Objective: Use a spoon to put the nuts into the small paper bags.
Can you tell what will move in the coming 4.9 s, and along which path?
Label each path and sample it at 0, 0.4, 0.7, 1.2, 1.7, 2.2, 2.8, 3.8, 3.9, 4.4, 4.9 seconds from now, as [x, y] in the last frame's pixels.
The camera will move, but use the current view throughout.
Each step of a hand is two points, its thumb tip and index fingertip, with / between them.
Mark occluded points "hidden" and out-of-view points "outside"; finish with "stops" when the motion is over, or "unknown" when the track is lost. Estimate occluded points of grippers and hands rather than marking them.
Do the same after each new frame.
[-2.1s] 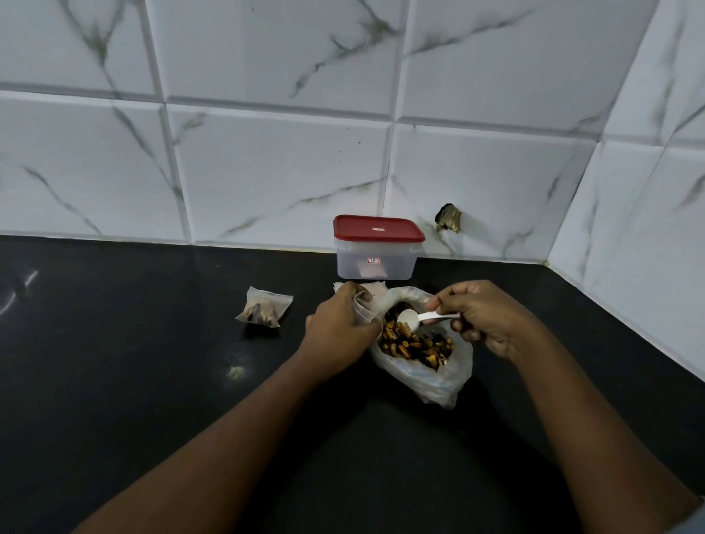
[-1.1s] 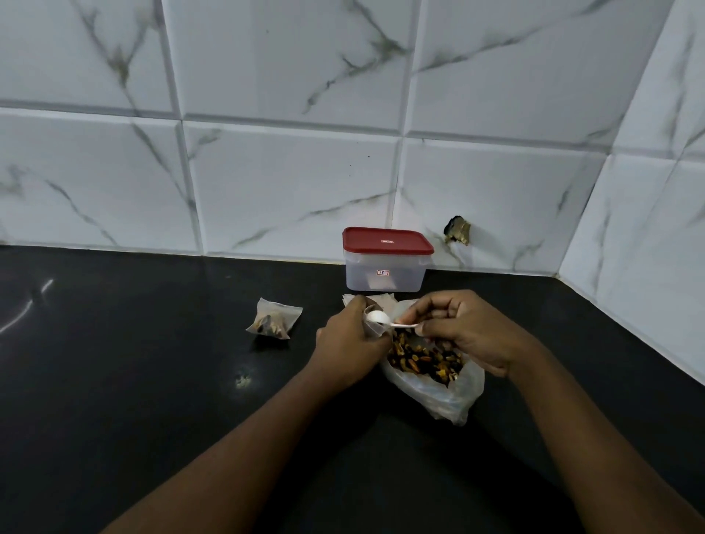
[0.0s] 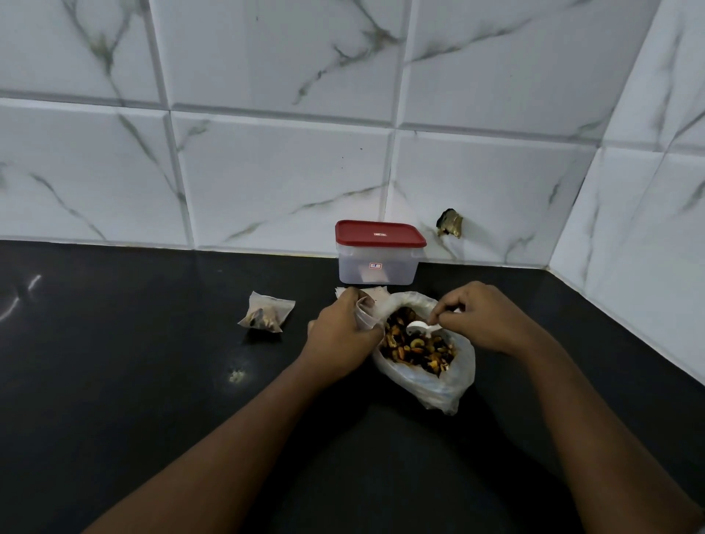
small white plastic spoon: [423, 328] [422, 329] [424, 319] [381, 311] [413, 324] [418, 328] [409, 301] [416, 322] [416, 326] [422, 316] [377, 321]
right hand: [441, 318]/[430, 323] [435, 319]/[428, 325] [447, 308]/[433, 313] [412, 313]/[399, 309] [430, 325]/[415, 326] [431, 313]/[421, 320] [435, 302]/[423, 299] [432, 325]/[418, 324] [431, 324]/[422, 327] [445, 308]/[430, 311] [403, 326]/[387, 318]

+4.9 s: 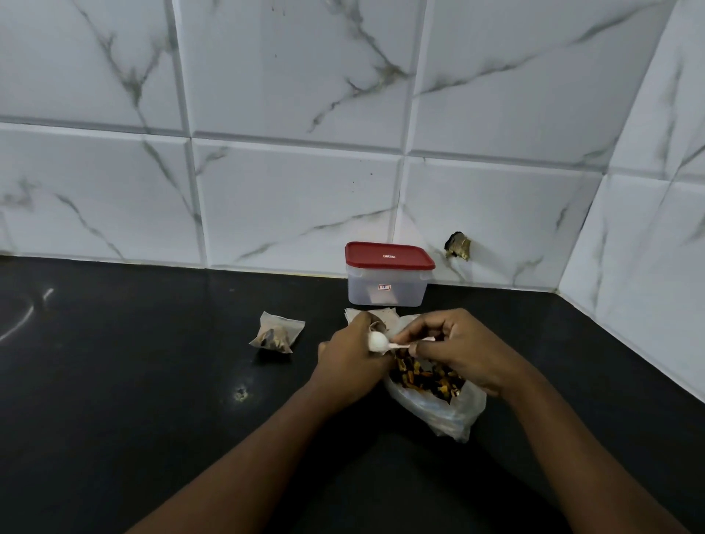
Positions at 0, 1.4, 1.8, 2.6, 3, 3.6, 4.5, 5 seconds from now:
small white plastic spoon: [387, 344] [424, 348] [428, 348] [417, 346] [411, 345] [434, 345] [403, 325] [423, 343]
right hand: [413, 350]/[397, 341] [441, 344]/[426, 343] [443, 344]/[429, 346] [431, 352]/[418, 349] [433, 351]/[411, 343] [456, 337]/[434, 344] [432, 326]/[418, 323] [442, 339]/[429, 337]

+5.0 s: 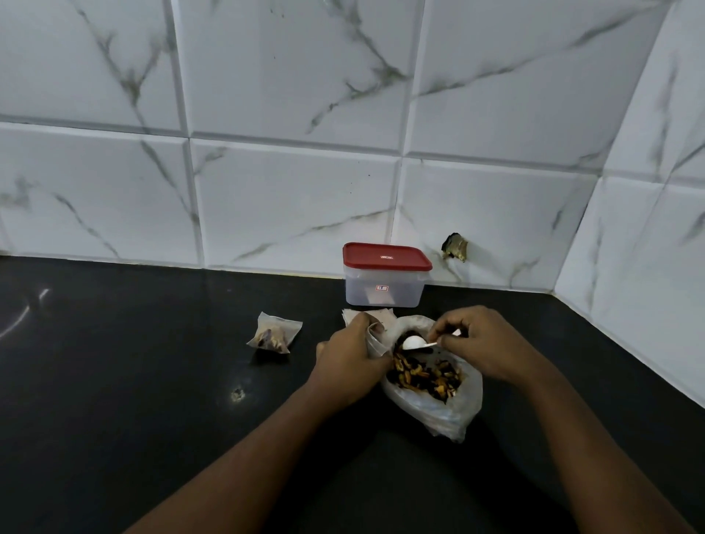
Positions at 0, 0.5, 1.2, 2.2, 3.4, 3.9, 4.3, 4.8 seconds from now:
small white plastic spoon: [420, 344] [437, 351] [413, 328] [425, 353] [420, 344] [385, 342] [417, 366] [433, 350]
right hand: [439, 339]/[425, 338] [448, 338]/[437, 341] [436, 327]/[426, 323] [439, 341]/[431, 344] [439, 337]/[431, 334] [410, 343]/[401, 337] [441, 360]/[426, 358] [444, 342]/[435, 345]

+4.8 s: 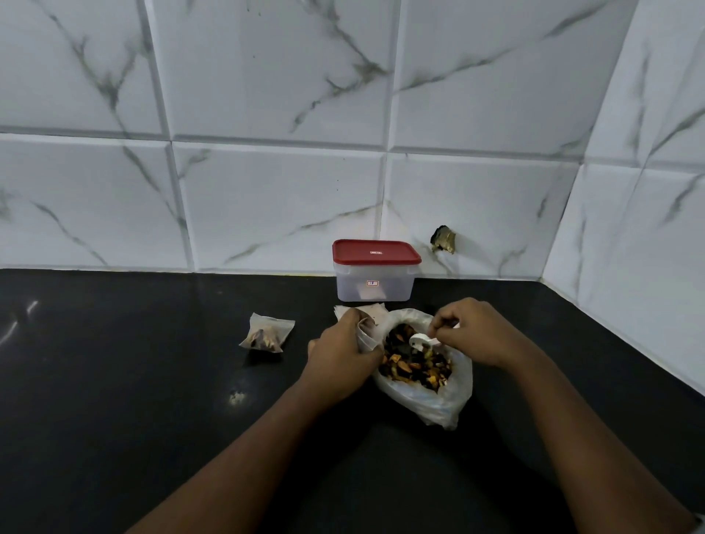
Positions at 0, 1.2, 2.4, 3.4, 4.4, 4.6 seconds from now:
small white plastic spoon: [424, 341] [381, 330] [409, 341] [404, 327] [418, 345] [418, 345]
right hand: [435, 333]/[426, 337] [406, 333]/[395, 326] [425, 329]/[414, 332] [428, 328]/[415, 325] [432, 339]/[422, 341] [433, 335]/[424, 339]

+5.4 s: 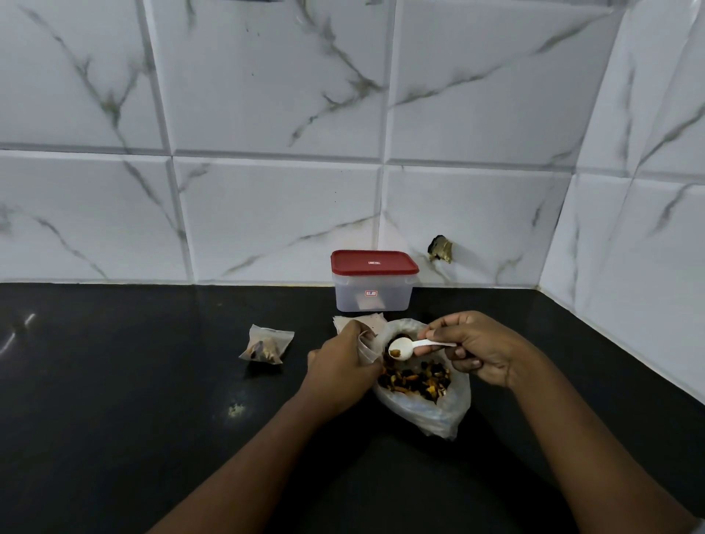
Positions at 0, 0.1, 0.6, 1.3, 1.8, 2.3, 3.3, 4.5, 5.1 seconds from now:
small white plastic spoon: [411, 346] [408, 340] [408, 334] [417, 355] [412, 333] [387, 332] [407, 357] [399, 337] [416, 349]
right hand: [431, 339]/[422, 340] [427, 334]/[416, 334] [430, 336]/[416, 330] [430, 347]/[419, 351] [430, 330]/[420, 328] [410, 337]/[399, 328] [421, 349]/[412, 353] [420, 339]/[409, 334] [433, 349]/[419, 348]

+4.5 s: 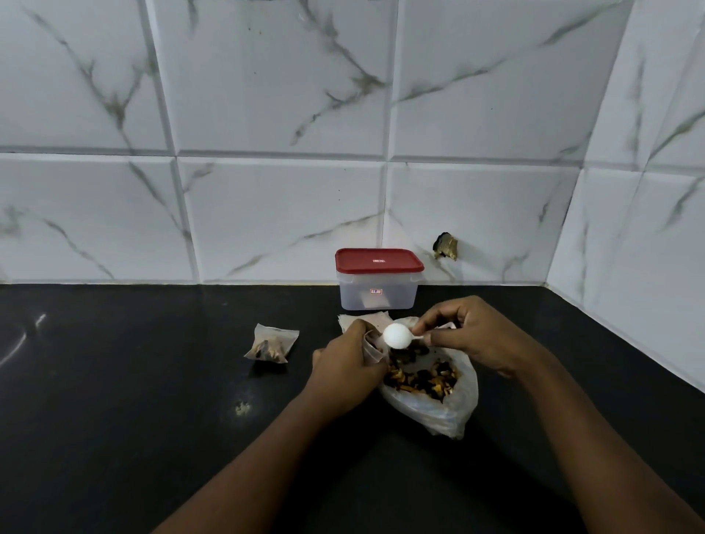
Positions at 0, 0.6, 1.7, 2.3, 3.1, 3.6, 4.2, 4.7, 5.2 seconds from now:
small white plastic spoon: [404, 336] [421, 349] [416, 355] [395, 333] [431, 346] [418, 352] [394, 319] [376, 344] [408, 322]
small open paper bag: [373, 344] [373, 344] [374, 345] [371, 343] [358, 335] [359, 336] [366, 339] [366, 341] [361, 336]
right hand: [426, 339]/[415, 333] [439, 348]/[425, 348] [427, 341]/[423, 348] [413, 338]/[404, 326] [441, 348]/[428, 341] [428, 344]/[434, 360] [413, 317]/[405, 324] [392, 343]/[380, 335] [418, 317]/[409, 320]

